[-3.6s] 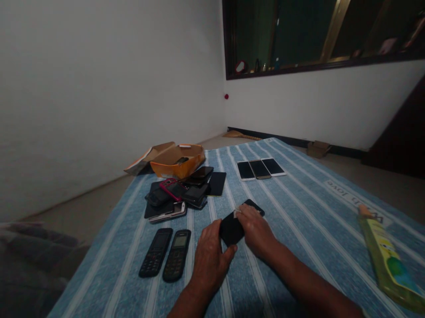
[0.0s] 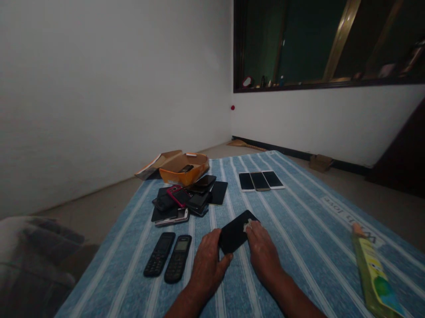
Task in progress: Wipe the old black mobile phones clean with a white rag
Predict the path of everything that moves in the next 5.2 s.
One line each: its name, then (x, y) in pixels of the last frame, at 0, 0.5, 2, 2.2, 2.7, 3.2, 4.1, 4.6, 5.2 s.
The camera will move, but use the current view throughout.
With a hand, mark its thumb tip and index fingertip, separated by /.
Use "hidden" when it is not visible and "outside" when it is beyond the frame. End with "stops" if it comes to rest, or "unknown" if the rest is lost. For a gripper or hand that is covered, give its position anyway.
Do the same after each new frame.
white rag: (248, 225) (247, 223) hidden hidden (230, 235) (236, 224) (239, 232) (228, 242) hidden
right hand: (256, 241)/(245, 228) (253, 232)/(244, 222) (219, 237)/(212, 234) (223, 242)/(212, 236) (239, 242)/(227, 234) (242, 229)/(233, 223) (248, 238)/(236, 231) (236, 250)/(223, 245) (218, 242)/(210, 240)

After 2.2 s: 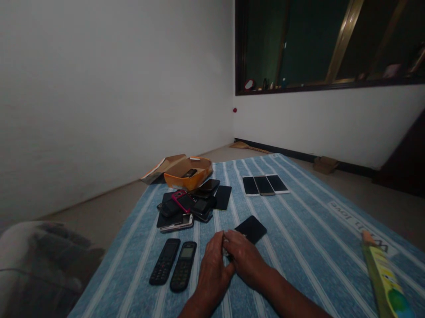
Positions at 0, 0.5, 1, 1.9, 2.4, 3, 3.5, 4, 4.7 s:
black smartphone: (247, 233) (245, 235) (242, 239) (244, 238) (246, 234) (248, 233) (248, 234) (248, 234) (241, 240)
white rag: hidden (235, 241) (241, 230) (245, 238) (234, 249) hidden hidden hidden (246, 224)
right hand: (229, 248)/(218, 242) (245, 248)/(233, 239) (247, 235)/(238, 228) (254, 245)/(241, 237) (242, 257)/(229, 251) (224, 248)/(215, 246) (220, 257)/(208, 252) (220, 260)/(210, 261) (252, 225)/(243, 226)

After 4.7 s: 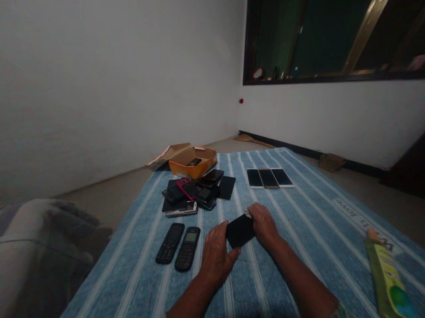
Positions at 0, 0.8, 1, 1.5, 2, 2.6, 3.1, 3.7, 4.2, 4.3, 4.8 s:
black smartphone: (242, 229) (243, 229) (242, 228) (243, 229) (249, 227) (247, 227) (248, 226) (242, 229) (233, 236) (230, 237) (230, 232)
white rag: (248, 214) (251, 212) (250, 212) (253, 210) (235, 219) (262, 206) (259, 206) (253, 205) (226, 224) (222, 224) (243, 214)
left hand: (233, 248)/(227, 223) (233, 248)/(227, 223) (233, 247)/(227, 223) (232, 247)/(229, 219) (234, 244)/(237, 223) (233, 244)/(237, 224) (232, 244)/(235, 223) (226, 232)/(231, 226) (226, 232)/(231, 238) (224, 231)/(226, 240) (222, 228)/(223, 236)
right hand: (253, 216)/(245, 216) (257, 214)/(248, 211) (257, 215)/(249, 212) (260, 214)/(250, 205) (239, 221)/(234, 224) (264, 204)/(257, 200) unknown

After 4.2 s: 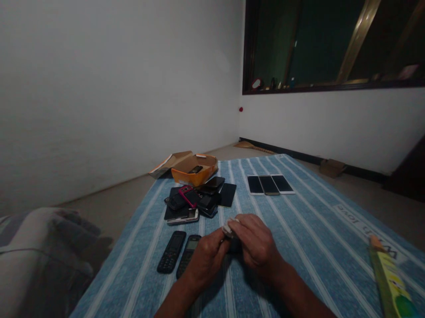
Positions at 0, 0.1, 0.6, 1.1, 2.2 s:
black smartphone: (235, 243) (232, 244) (232, 238) (232, 236) (233, 233)
white rag: (228, 230) (224, 230) (245, 220) (246, 233) (246, 236)
left hand: (228, 239)/(233, 245) (226, 238)/(229, 247) (225, 235)/(225, 243) (224, 234)/(224, 243) (226, 233)/(231, 234)
right hand: (240, 235)/(224, 227) (235, 236)/(220, 230) (248, 219)/(238, 213) (246, 226)/(240, 219) (246, 230)/(240, 225)

